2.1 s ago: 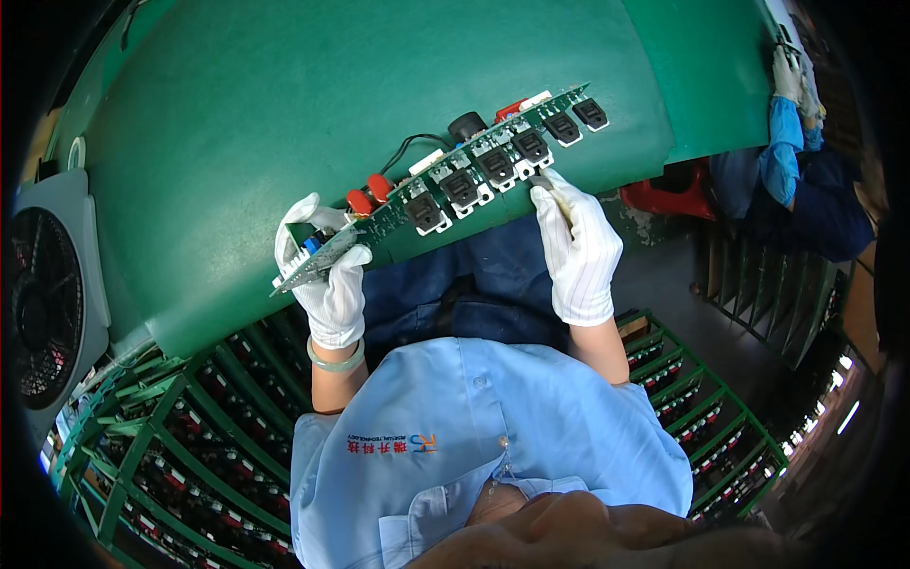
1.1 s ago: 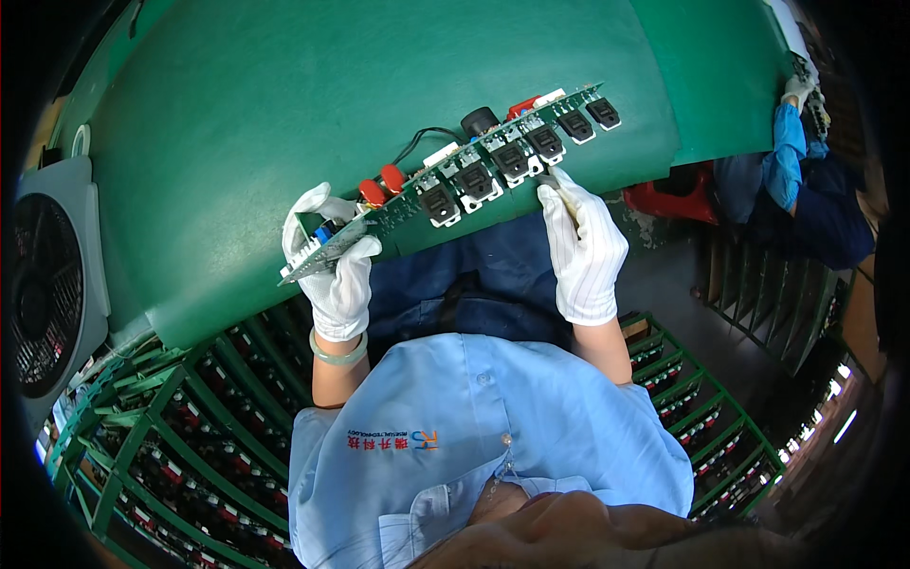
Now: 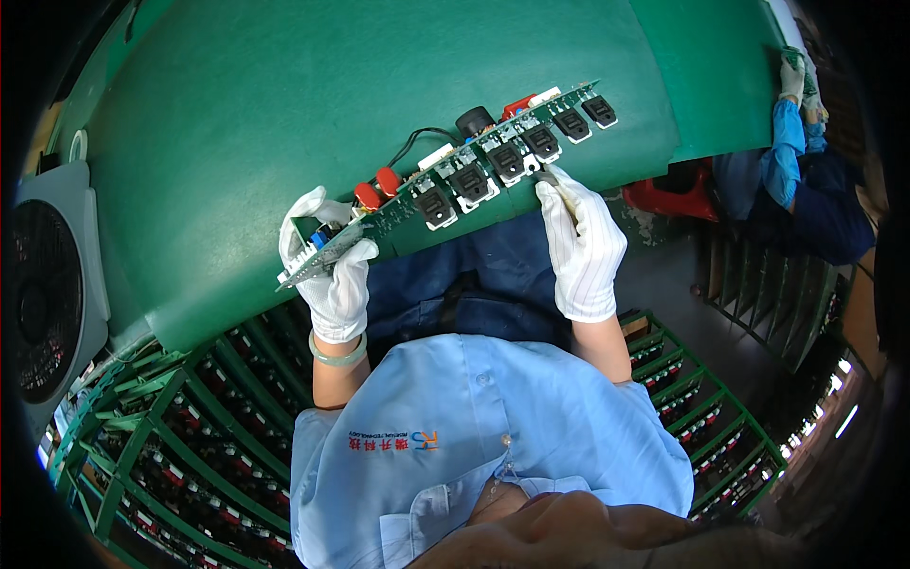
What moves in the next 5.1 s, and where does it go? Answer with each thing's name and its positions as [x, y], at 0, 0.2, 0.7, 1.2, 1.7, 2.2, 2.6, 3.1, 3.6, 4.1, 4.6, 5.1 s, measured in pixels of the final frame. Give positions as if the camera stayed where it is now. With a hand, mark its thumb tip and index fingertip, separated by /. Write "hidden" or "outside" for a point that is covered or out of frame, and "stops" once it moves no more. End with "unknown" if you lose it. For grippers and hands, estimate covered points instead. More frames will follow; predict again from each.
large green circuit board: [442, 178] [439, 175] [433, 177] [433, 178] [434, 177] [435, 178] [436, 178] [437, 178] [438, 178] [437, 179] [439, 175] [424, 154]
metal blade with tape-wrapped handle: [559, 192] [559, 192] [556, 193] [557, 194] [556, 190] [554, 193] [553, 193] [552, 193] [555, 190] [551, 192] [570, 211] [589, 229]
right hand: [548, 195]/[557, 180] [549, 193]/[557, 179] [548, 193]/[557, 176] [549, 192]/[556, 177] [548, 194]/[556, 177] [547, 195]/[556, 179] [547, 196]/[556, 178] [545, 195]/[555, 176] [547, 193]/[556, 177] [542, 195]/[552, 176] [546, 204]/[551, 193] [555, 230]/[573, 233]

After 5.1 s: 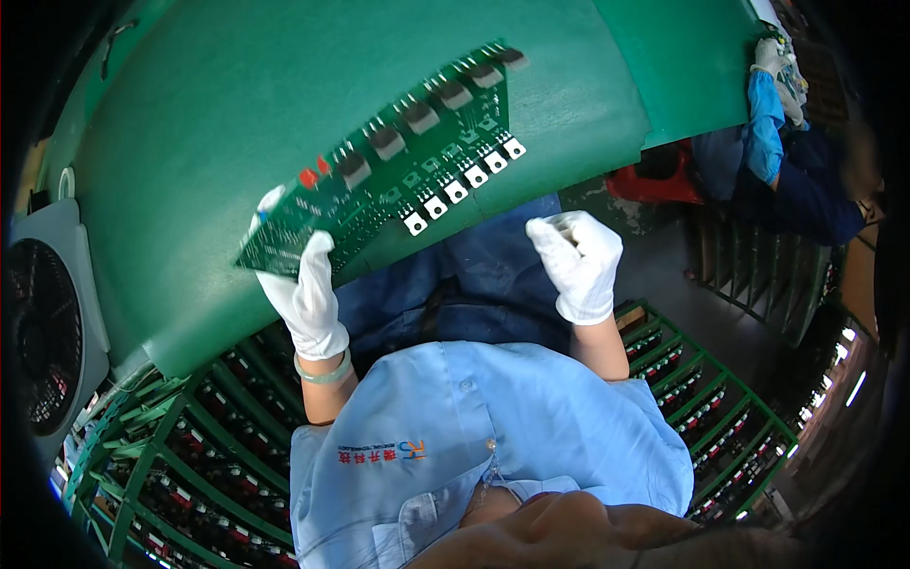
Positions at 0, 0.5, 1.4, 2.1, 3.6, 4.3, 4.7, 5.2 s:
large green circuit board: [387, 168] [359, 136] [354, 129] [262, 110] [396, 190] [318, 90] [253, 53] [266, 61]
metal blade with tape-wrapped handle: [560, 226] [536, 156] [590, 161] [494, 216] [603, 135] [513, 4] outside outside
left hand: [317, 231]/[279, 201] [281, 173]/[276, 159] [260, 173]/[273, 154] [238, 233]/[210, 207] [311, 230]/[270, 177] [219, 129]/[237, 103] [129, 127]/[170, 79] [142, 127]/[186, 80]
right hand: [526, 230]/[545, 232] [525, 166]/[535, 142] [565, 164]/[569, 145] [527, 180]/[515, 161] [568, 118]/[521, 99] [466, 32]/[447, 30] outside outside

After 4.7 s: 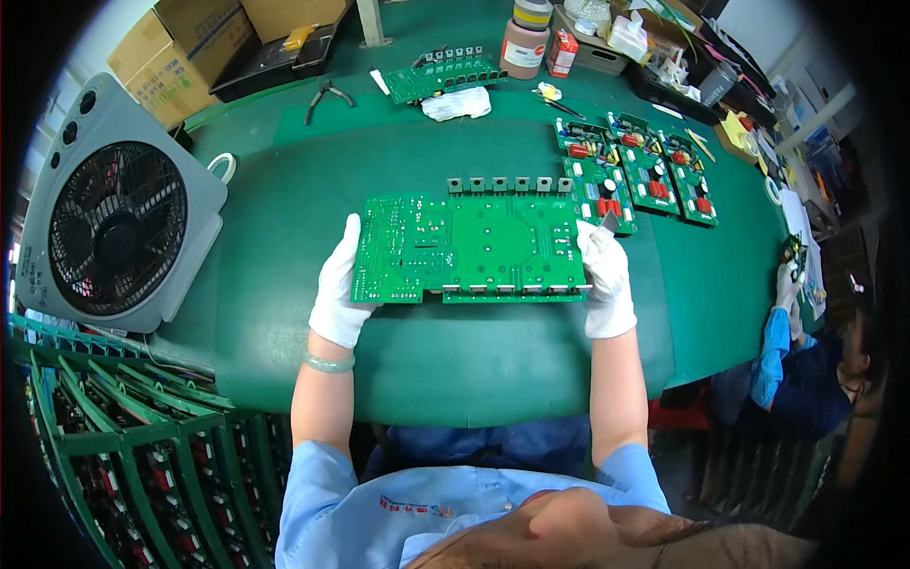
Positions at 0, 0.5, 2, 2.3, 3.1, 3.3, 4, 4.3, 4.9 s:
metal blade with tape-wrapped handle: [609, 226] [602, 236] [591, 241] [587, 237] [579, 239] [579, 239] [581, 242] [580, 243] [538, 258]
left hand: [352, 216]/[398, 210] [360, 225]/[407, 220] [360, 244]/[389, 223] [364, 242]/[390, 221] [356, 234]/[390, 221] [355, 239]/[388, 221] [349, 234]/[386, 218] [355, 223]/[394, 212] [386, 219]/[401, 235]
right hand: [581, 236]/[558, 222] [576, 247]/[557, 235] [565, 246]/[552, 236] [562, 242]/[550, 233] [554, 243]/[545, 234] [554, 243]/[546, 235] [556, 247]/[546, 236] [551, 249]/[545, 238] [544, 258]/[542, 246]

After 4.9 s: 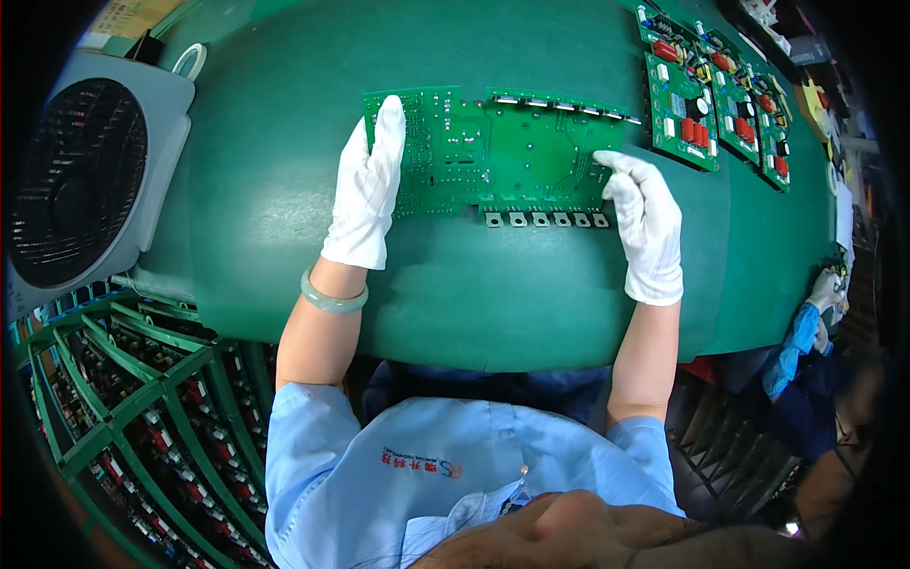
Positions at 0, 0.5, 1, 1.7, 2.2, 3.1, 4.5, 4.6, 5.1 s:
metal blade with tape-wrapped handle: [603, 174] [504, 199] [502, 193] [499, 207] [543, 196] [530, 205] hidden hidden hidden
right hand: [613, 177]/[610, 159] [537, 210]/[513, 171] [534, 203]/[512, 171] [528, 214]/[504, 183] [565, 201]/[553, 180] [552, 215]/[531, 178] [533, 251]/[546, 228] [524, 274]/[554, 247] [646, 176]/[654, 152]

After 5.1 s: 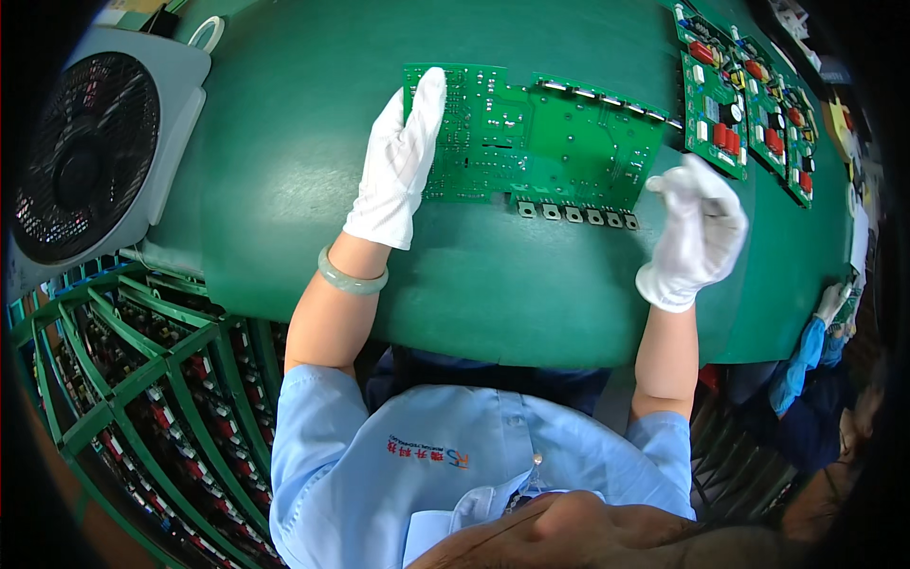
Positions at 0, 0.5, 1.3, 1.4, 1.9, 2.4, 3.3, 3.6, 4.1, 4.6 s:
large green circuit board: [530, 139] [515, 134] [730, 224] [749, 233] [716, 228] [553, 139] [532, 160] [503, 226] [467, 247] [468, 236]
metal blade with tape-wrapped handle: hidden [693, 171] [797, 345] [802, 359] [787, 346] [714, 197] [675, 377] [683, 345] [650, 271] [592, 178]
left hand: [433, 78]/[457, 92] [363, 72]/[413, 74] [485, 175]/[448, 106] [574, 237]/[568, 163] [605, 402]/[621, 375] [399, 58]/[446, 61] [391, 80]/[432, 93] [460, 124]/[478, 135] [452, 138]/[481, 143] [452, 127]/[488, 126]
right hand: [680, 180]/[689, 156] [641, 155]/[648, 123] [796, 320]/[791, 296] [806, 334]/[800, 308] [787, 320]/[785, 298] [690, 163]/[673, 142] [721, 381]/[720, 344] [741, 339]/[744, 301] [566, 202]/[558, 167] [569, 184]/[565, 163]

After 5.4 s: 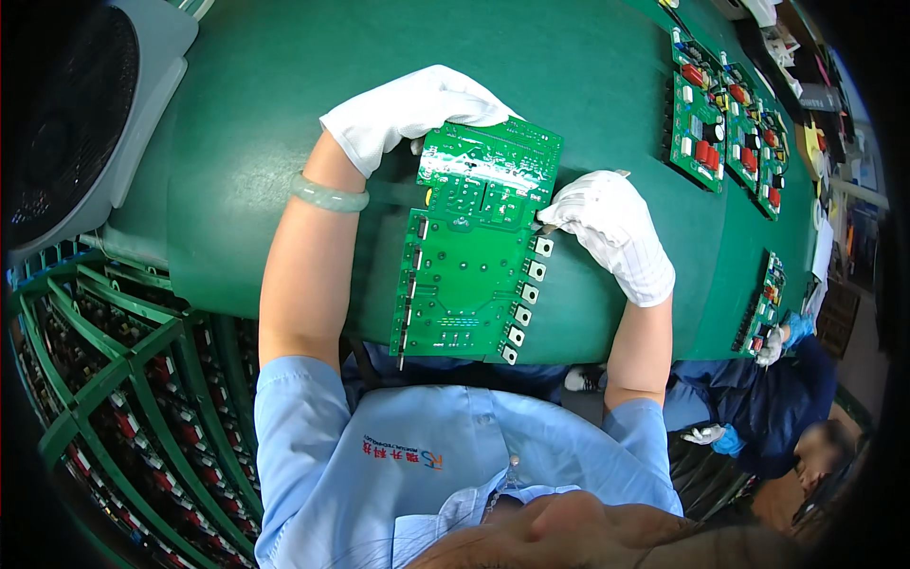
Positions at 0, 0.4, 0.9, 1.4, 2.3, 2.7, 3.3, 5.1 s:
large green circuit board: [478, 236] [477, 236] [475, 209] [547, 70] [546, 108] [541, 104] [546, 113] [554, 114]
metal blade with tape-wrapped handle: [557, 215] [552, 221] [617, 184] [669, 155] [697, 189] [690, 188] [693, 185] [694, 176]
left hand: [489, 117]/[501, 127] [488, 117]/[499, 128] [475, 90]/[495, 92] [402, 23]/outside [381, 53]/[410, 28] [377, 51]/[412, 25] [377, 57]/[412, 26] [415, 51]/[450, 29]
right hand: [560, 225]/[551, 218] [563, 224]/[552, 217] [610, 194]/[611, 180] [647, 148]/[620, 138] [664, 174]/[652, 146] [658, 173]/[643, 148] [667, 169]/[649, 153] [669, 165]/[660, 147]

